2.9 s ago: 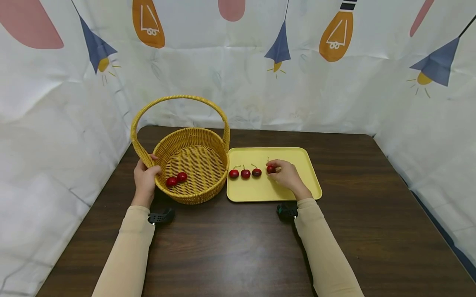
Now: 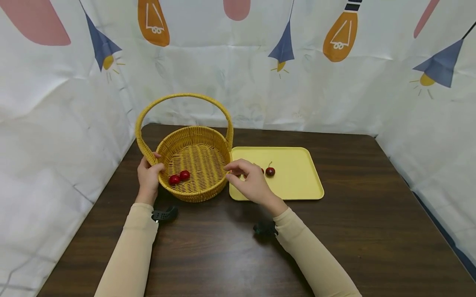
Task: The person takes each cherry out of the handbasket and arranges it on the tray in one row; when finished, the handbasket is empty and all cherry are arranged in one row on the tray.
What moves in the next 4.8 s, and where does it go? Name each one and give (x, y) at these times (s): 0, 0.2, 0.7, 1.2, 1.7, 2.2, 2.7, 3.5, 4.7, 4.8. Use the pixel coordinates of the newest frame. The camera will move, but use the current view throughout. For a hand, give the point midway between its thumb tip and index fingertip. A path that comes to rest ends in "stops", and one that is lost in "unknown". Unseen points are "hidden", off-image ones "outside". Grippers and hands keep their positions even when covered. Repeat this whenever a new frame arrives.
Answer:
red cherry: (184, 175) (184, 175) (184, 175) (184, 177) (186, 178) (188, 179) (207, 164) (257, 164) (283, 171) (283, 171)
right hand: (218, 173) (205, 179) (176, 173) (171, 176) (176, 186) (176, 181) (194, 165) (246, 164) (274, 171) (274, 171)

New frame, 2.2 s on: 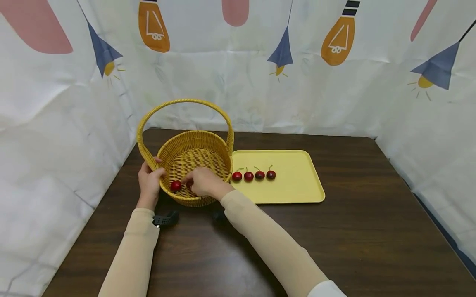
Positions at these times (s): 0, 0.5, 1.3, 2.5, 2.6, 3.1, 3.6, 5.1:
red cherry: (190, 183) (208, 167) (258, 167) (283, 173) stops
right hand: (178, 186) (195, 169) (247, 168) (275, 173) (274, 174) (273, 175) (273, 174) (221, 173)

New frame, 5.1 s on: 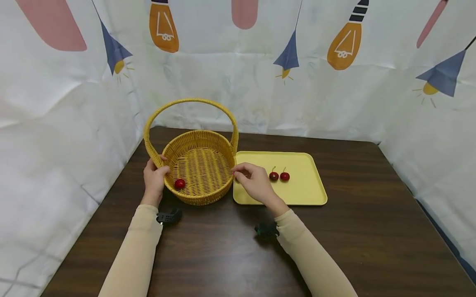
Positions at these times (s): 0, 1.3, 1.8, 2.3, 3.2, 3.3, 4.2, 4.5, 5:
red cherry: (179, 184) (179, 184) (179, 187) (182, 188) (196, 169) (200, 168) (268, 165) (285, 163) (301, 170)
right hand: (225, 172) (174, 182) (173, 186) (171, 192) (180, 170) (185, 168) (258, 166) (276, 163) (292, 169)

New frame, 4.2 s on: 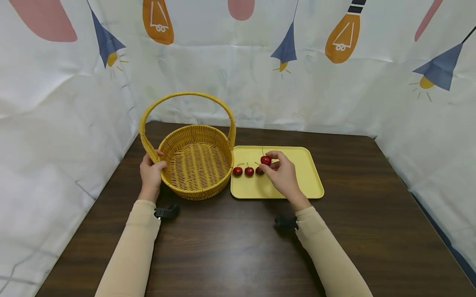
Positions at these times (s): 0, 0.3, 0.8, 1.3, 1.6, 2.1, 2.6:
red cherry: (266, 160) (282, 158) (298, 165) (296, 171) stops
right hand: (256, 161) (274, 158) (290, 164) (288, 171) (288, 172) (287, 170) (291, 167)

